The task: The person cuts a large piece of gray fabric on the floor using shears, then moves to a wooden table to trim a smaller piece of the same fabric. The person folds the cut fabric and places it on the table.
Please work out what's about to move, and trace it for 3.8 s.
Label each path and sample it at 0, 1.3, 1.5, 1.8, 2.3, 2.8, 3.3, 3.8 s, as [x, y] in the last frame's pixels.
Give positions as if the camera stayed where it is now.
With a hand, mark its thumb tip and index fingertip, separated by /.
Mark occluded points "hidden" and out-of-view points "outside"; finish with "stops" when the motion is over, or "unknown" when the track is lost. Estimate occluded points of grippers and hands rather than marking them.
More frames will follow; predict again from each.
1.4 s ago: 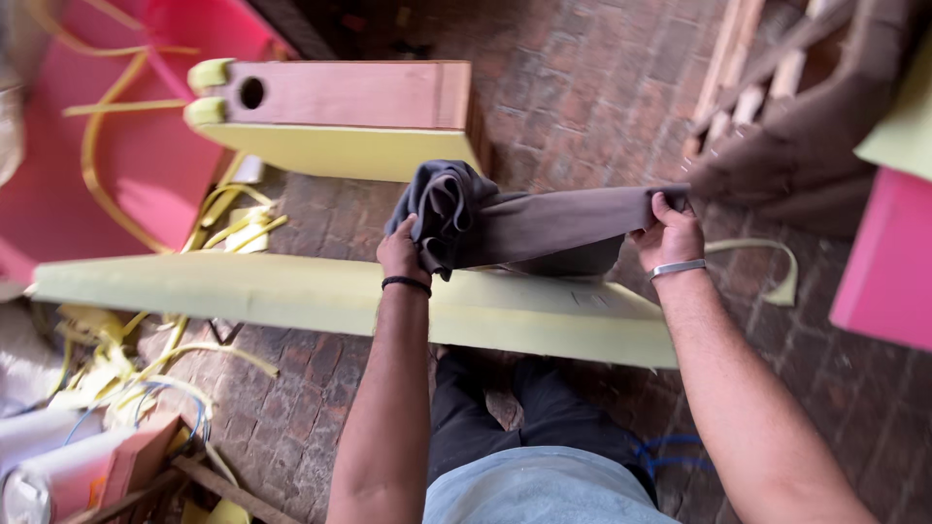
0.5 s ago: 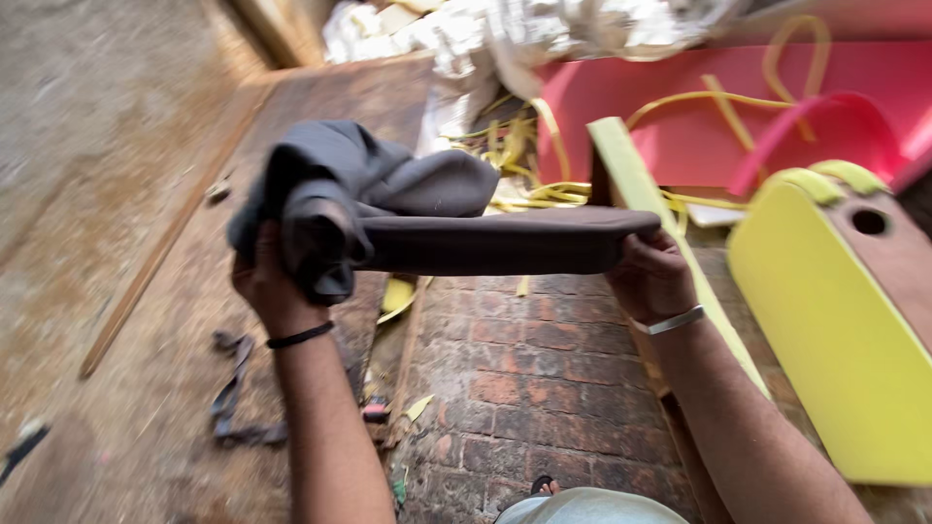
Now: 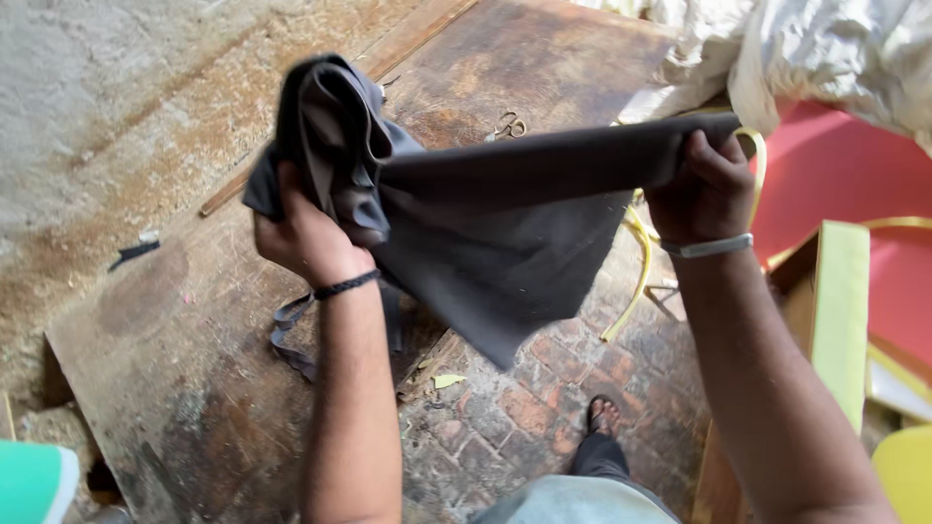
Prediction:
large gray fabric: [459, 204] [395, 274] [395, 274] [406, 253] [391, 274] [402, 249] stops
small folded gray fabric piece: hidden hidden [269, 346] [323, 211] [411, 212] stops
left hand: [292, 167]/[287, 154] [375, 368]/[369, 373] [270, 398]/[270, 418] [324, 264]/[329, 274] [496, 285]/[458, 281] [423, 307]/[428, 272] [413, 428]/[427, 379] [416, 416]/[442, 382]
right hand: [699, 138]/[694, 128] [452, 246]/[454, 247] [449, 246]/[451, 246] [451, 230]/[452, 233] [477, 250]/[471, 255] [433, 269]/[415, 289] [461, 408]/[413, 410] [421, 409]/[489, 388]

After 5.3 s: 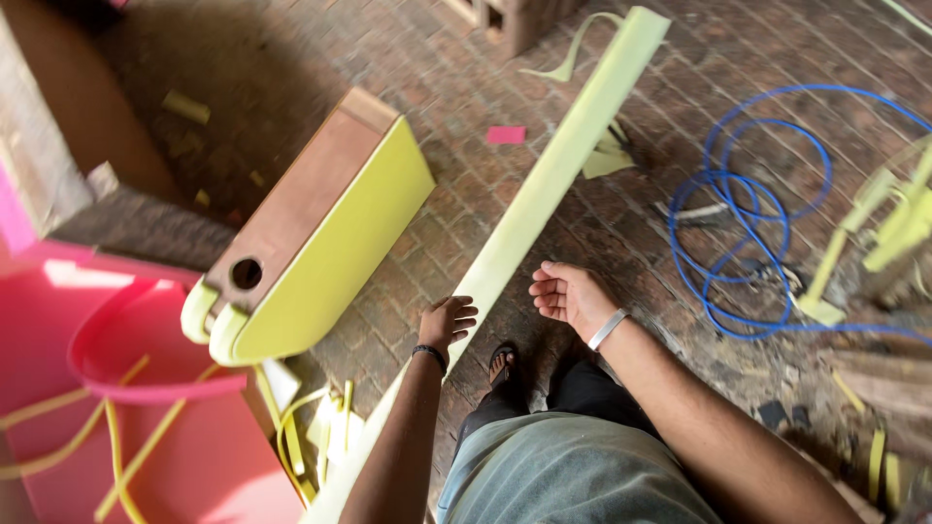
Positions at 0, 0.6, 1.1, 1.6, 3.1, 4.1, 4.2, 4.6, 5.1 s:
long wooden panel with yellow foam: [488, 277] [489, 271] [487, 277] [480, 274] [412, 240] [407, 243] [405, 243] [403, 228] [389, 224]
left hand: [460, 300]/[470, 299] [442, 354]/[448, 353] [439, 341]/[450, 354] [434, 335]/[436, 339] [350, 277]/[347, 289] [336, 269]/[336, 277] [331, 267]/[336, 274] [382, 253]/[379, 256] [394, 279]/[391, 277]
right hand: [549, 266]/[540, 280] [509, 242]/[524, 243] [503, 247]/[509, 248] [492, 233]/[493, 230] [408, 166]/[413, 165] [404, 163]/[405, 166] [401, 161]/[402, 165] [386, 143]/[387, 155] [391, 167]/[394, 175]

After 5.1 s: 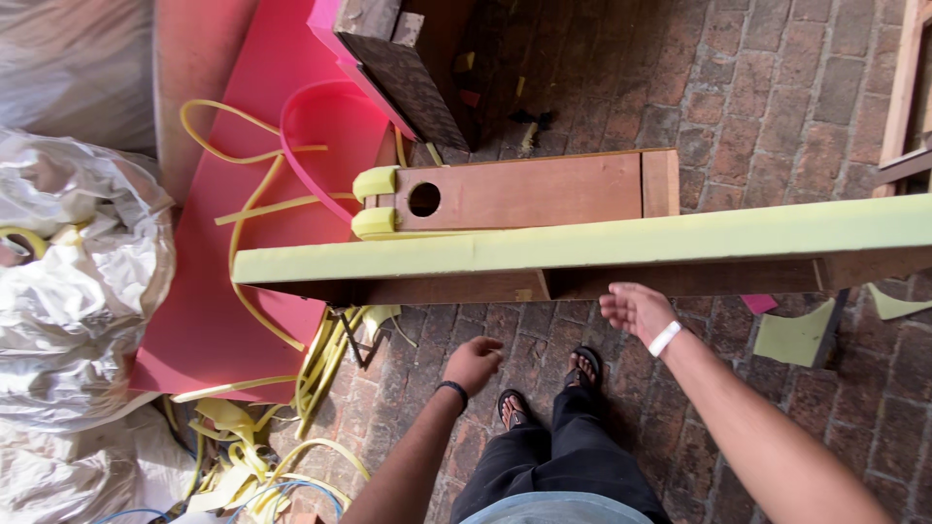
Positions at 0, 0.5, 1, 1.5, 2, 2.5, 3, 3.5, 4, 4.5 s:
left hand: [501, 355]/[502, 343] outside [567, 476]/[579, 456] [502, 326]/[520, 316] [410, 249]/[404, 241] outside outside outside outside outside
right hand: [608, 282]/[602, 285] [534, 275]/[536, 266] [461, 234]/[466, 228] [385, 112]/[388, 109] [256, 197]/[262, 199] outside outside outside outside outside

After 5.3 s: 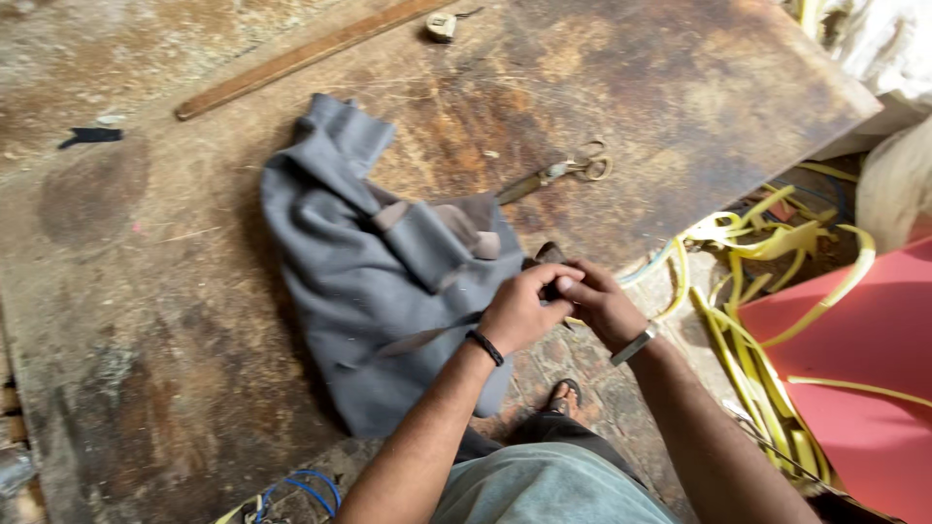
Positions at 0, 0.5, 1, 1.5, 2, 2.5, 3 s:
large gray fabric: [382, 274] [382, 274] [382, 274] [382, 274] [379, 271] [360, 267] [306, 324]
small folded gray fabric piece: [422, 243] [422, 243] [422, 243] [422, 243] [395, 252] [356, 240] [278, 317]
narrow gray fabric strip: [545, 284] [670, 287] [799, 263] [759, 302] [759, 302] hidden hidden
left hand: [569, 305]/[573, 276] [620, 319]/[617, 313] [508, 299]/[514, 289] [400, 308]/[373, 292] [379, 308]/[316, 318] [349, 287]/[350, 298] [342, 332]/[274, 325]
right hand: [567, 283]/[555, 270] [732, 267]/[720, 265] [923, 265]/[918, 262] [500, 275]/[519, 235] [432, 296]/[438, 240] [389, 314]/[380, 298] [357, 375]/[338, 356]

